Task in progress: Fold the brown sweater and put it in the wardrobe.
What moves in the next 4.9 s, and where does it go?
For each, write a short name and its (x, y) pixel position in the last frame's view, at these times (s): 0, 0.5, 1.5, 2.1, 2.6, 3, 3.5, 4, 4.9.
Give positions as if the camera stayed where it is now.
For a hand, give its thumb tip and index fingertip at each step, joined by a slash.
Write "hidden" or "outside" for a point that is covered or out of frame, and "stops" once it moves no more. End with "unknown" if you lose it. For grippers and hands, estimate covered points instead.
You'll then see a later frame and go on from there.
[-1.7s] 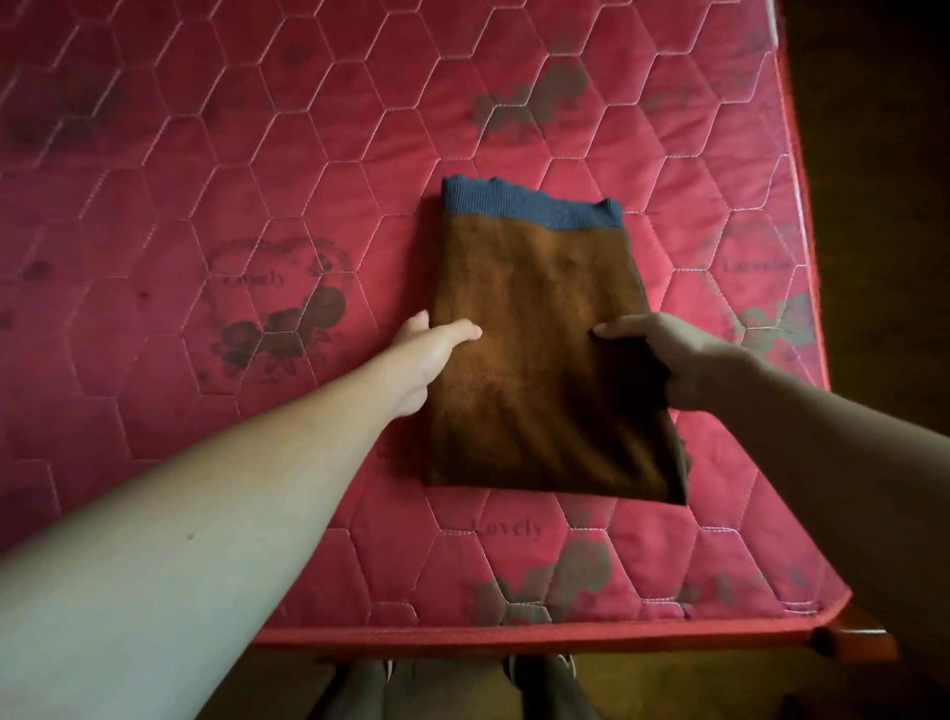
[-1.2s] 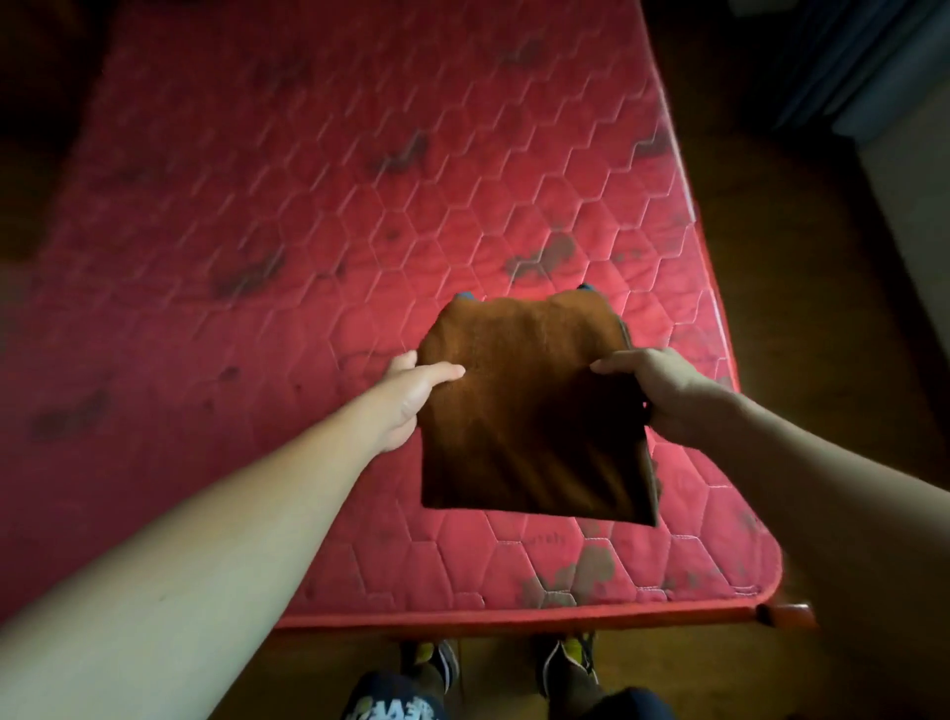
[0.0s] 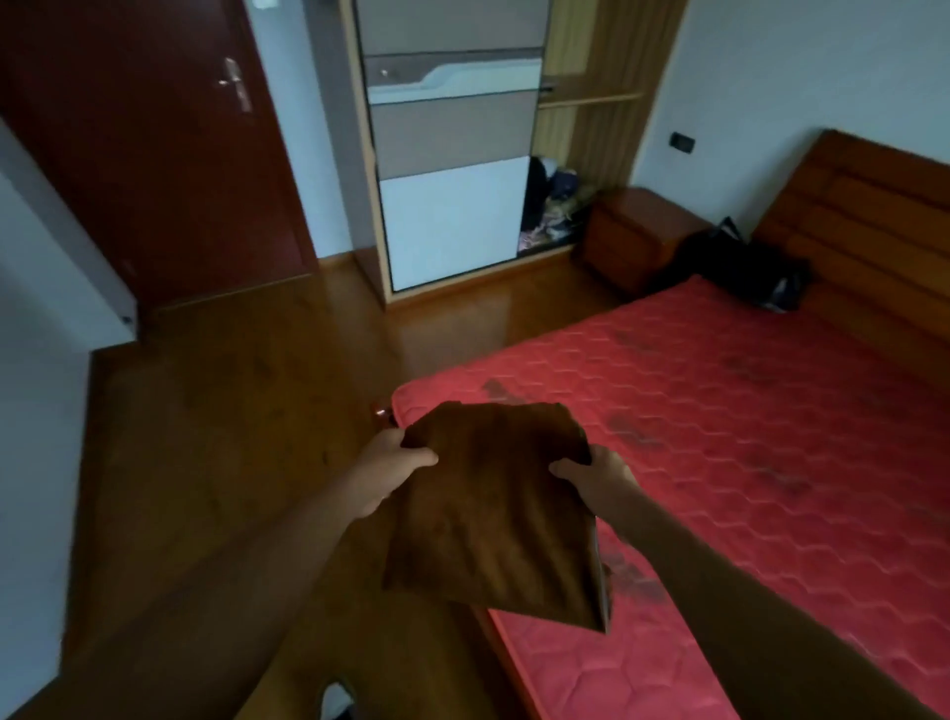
folded brown sweater: (497, 502) (264, 397) (292, 221) (399, 190) (505, 161) (566, 141) (607, 117) (617, 82) (586, 62)
left hand: (437, 457)/(437, 447) (207, 372)/(203, 366) (259, 205)/(262, 209) (383, 167)/(386, 170) (497, 141)/(501, 148) (560, 129)/(565, 126) (592, 102)/(598, 96) (600, 72)/(594, 63) (571, 57)/(563, 49)
right hand: (551, 467)/(557, 466) (310, 364)/(317, 363) (322, 205)/(323, 210) (428, 186)/(436, 196) (531, 157)/(537, 163) (589, 136)/(601, 140) (627, 119)/(637, 115) (631, 76)/(632, 72) (596, 53)/(593, 49)

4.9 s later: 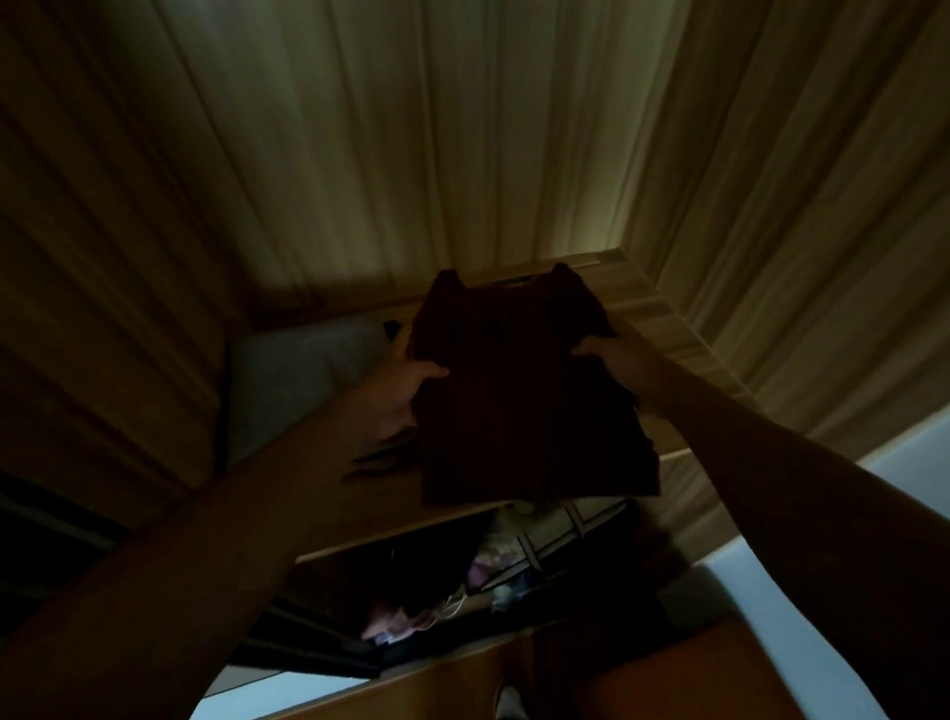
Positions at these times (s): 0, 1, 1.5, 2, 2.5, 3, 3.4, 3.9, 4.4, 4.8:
folded brown sweater: (520, 386) (485, 364) stops
striped sliding wardrobe door: (245, 695) (245, 695) (245, 695) (245, 695) (245, 695) (245, 695) (245, 695) (245, 695) outside outside
left hand: (450, 374)/(436, 322) (475, 376)/(458, 348) (471, 373)/(454, 344) (470, 372)/(454, 345) (455, 517)/(455, 510) outside outside outside outside outside
right hand: (571, 348)/(568, 317) (502, 375)/(506, 341) (493, 361)/(497, 329) (493, 359)/(497, 331) (501, 488)/(495, 474) outside outside outside outside (53, 571)/(100, 510)

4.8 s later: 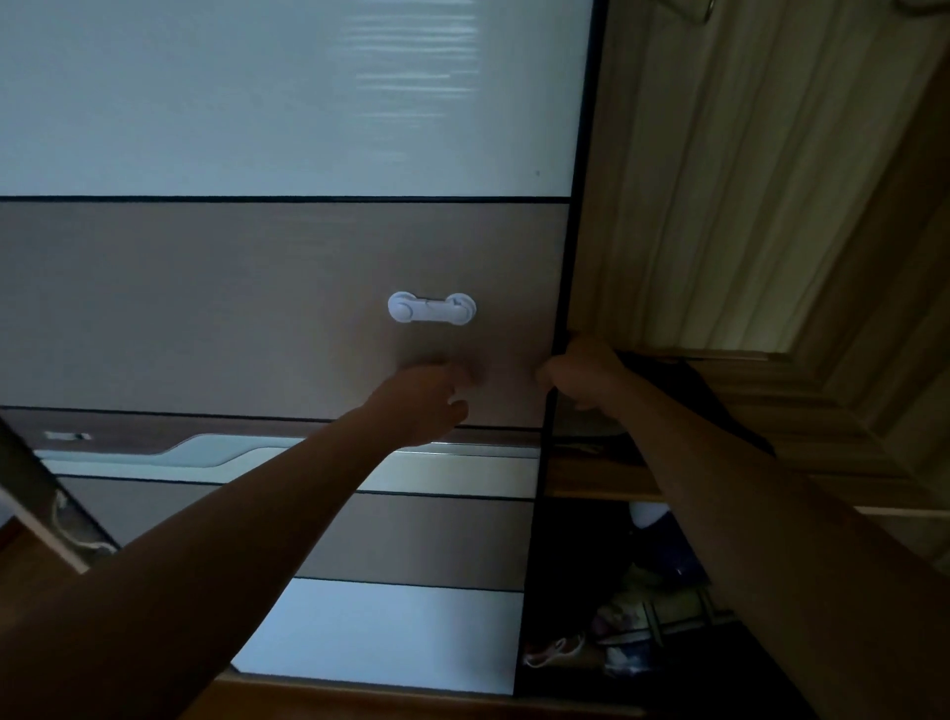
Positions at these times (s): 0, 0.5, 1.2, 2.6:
striped sliding wardrobe door: (289, 327) (423, 321) (644, 329) (808, 339)
left hand: (462, 403)/(466, 383) (601, 407)/(605, 388) (853, 441)/(853, 415) outside
right hand: (537, 385)/(545, 371) (695, 390)/(687, 368) (914, 408)/(913, 378) outside

